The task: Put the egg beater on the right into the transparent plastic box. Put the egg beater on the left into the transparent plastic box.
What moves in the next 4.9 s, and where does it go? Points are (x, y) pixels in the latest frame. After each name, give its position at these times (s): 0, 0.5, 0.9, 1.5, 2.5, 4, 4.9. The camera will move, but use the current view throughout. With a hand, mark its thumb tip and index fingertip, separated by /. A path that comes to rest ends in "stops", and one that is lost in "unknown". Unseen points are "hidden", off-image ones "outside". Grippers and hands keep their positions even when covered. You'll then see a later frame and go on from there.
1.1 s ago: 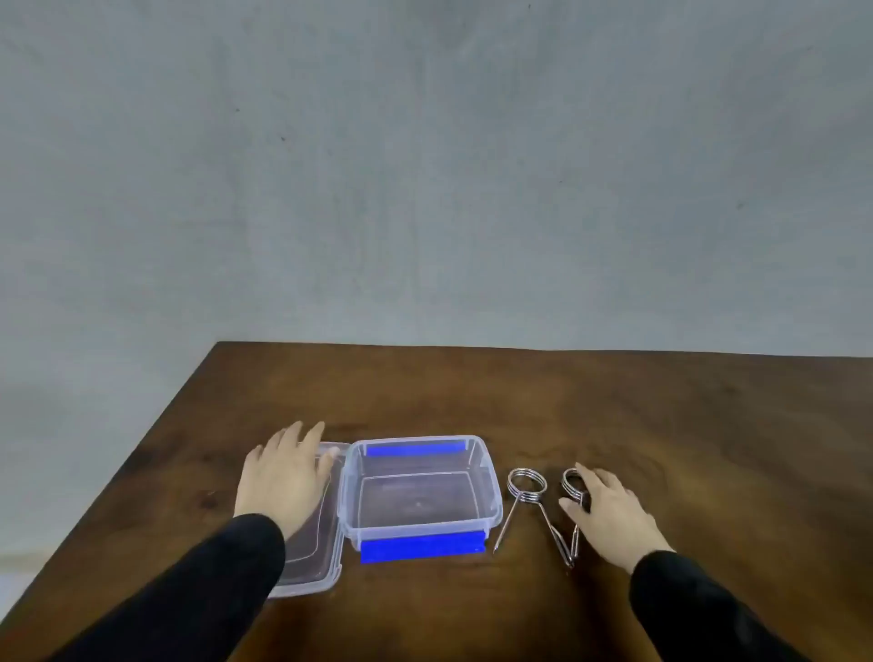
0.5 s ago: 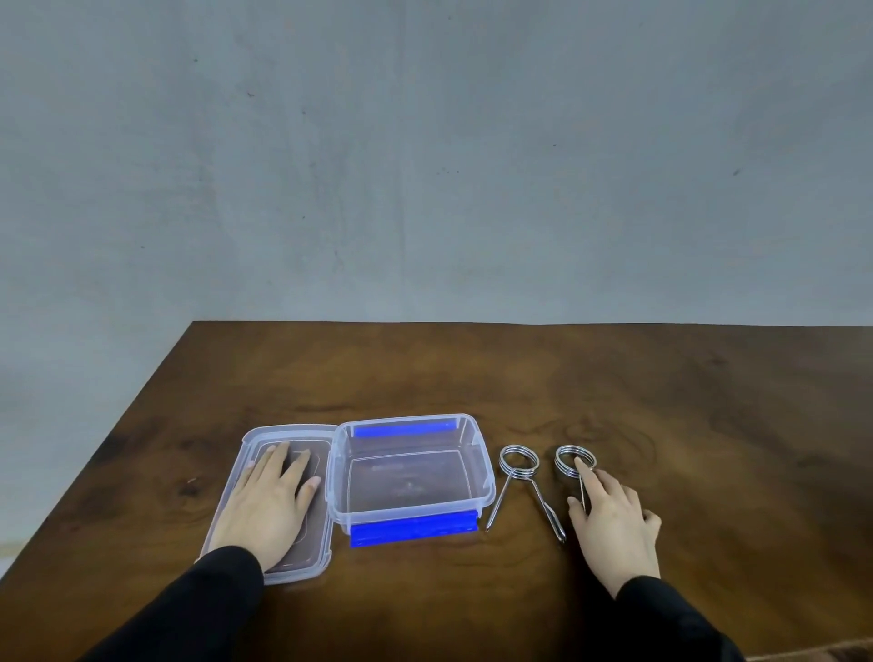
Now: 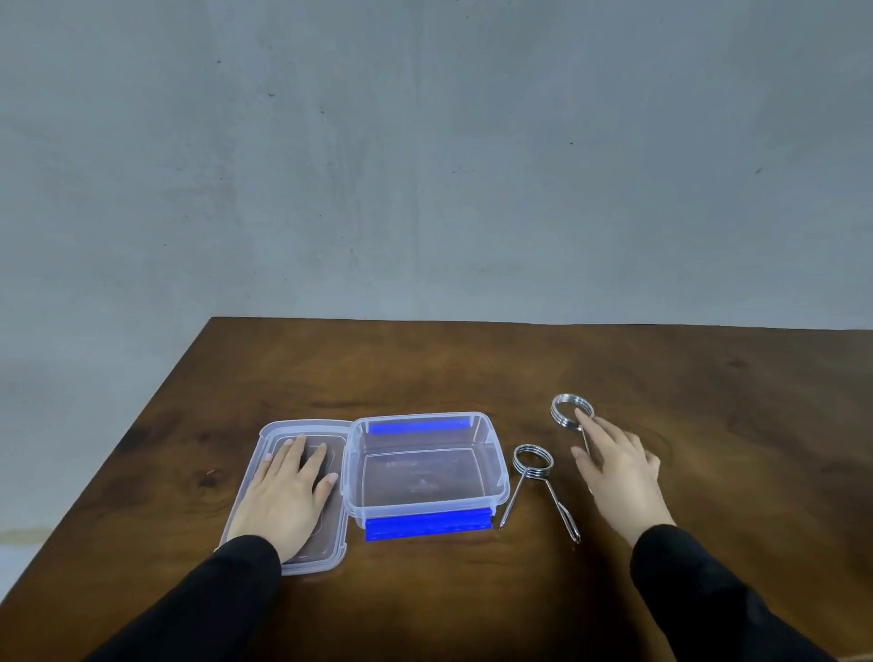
metal spring egg beater: (580, 426) (418, 437) (397, 477) stops
metal spring egg beater: (535, 485) (535, 485) (535, 485) (535, 485) (529, 479) (403, 463) (401, 471)
right hand: (577, 448)/(579, 412) (431, 452)/(404, 427) (412, 485)/(383, 469) (406, 489)/(381, 469) (527, 482)/(544, 449) (407, 477)/(393, 464) (412, 441)/(403, 409)

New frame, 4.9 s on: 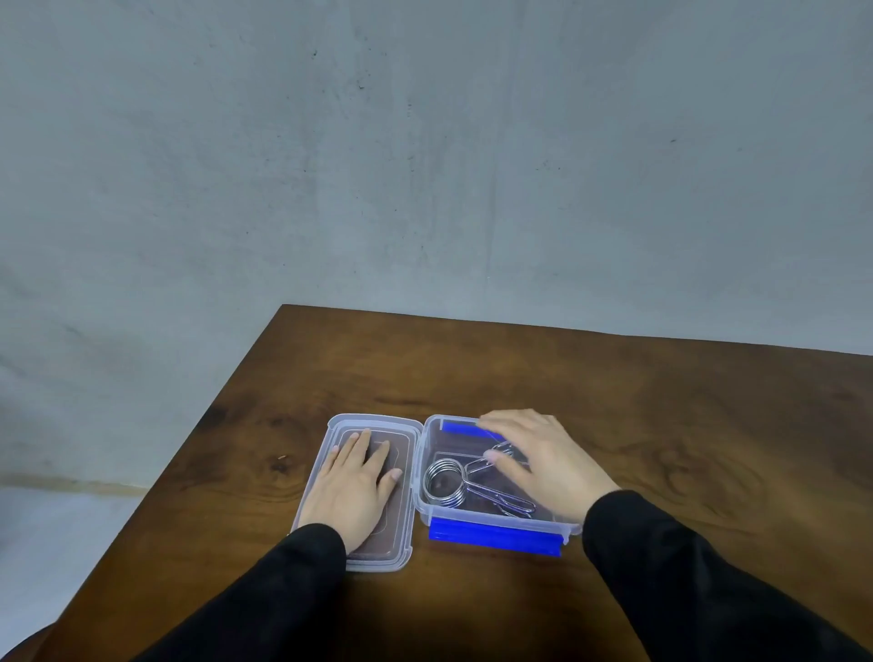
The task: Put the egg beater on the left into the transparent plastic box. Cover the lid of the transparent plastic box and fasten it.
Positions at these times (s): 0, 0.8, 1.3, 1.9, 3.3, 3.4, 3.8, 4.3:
transparent plastic lid: (359, 489) (361, 455) (428, 375) (501, 460) (495, 470) stops
left hand: (395, 465)/(384, 435) (375, 521)/(372, 527) (358, 356)/(366, 367) (437, 427)/(428, 432) (453, 416)/(455, 411) (455, 417)/(454, 408) (454, 569)/(451, 494) (455, 523)/(449, 491)
right hand: (487, 450)/(476, 416) (561, 466)/(564, 431) (564, 423)/(578, 386) (564, 453)/(568, 483) (537, 420)/(537, 426) (536, 420)/(537, 417) (540, 571)/(538, 503) (559, 531)/(541, 501)

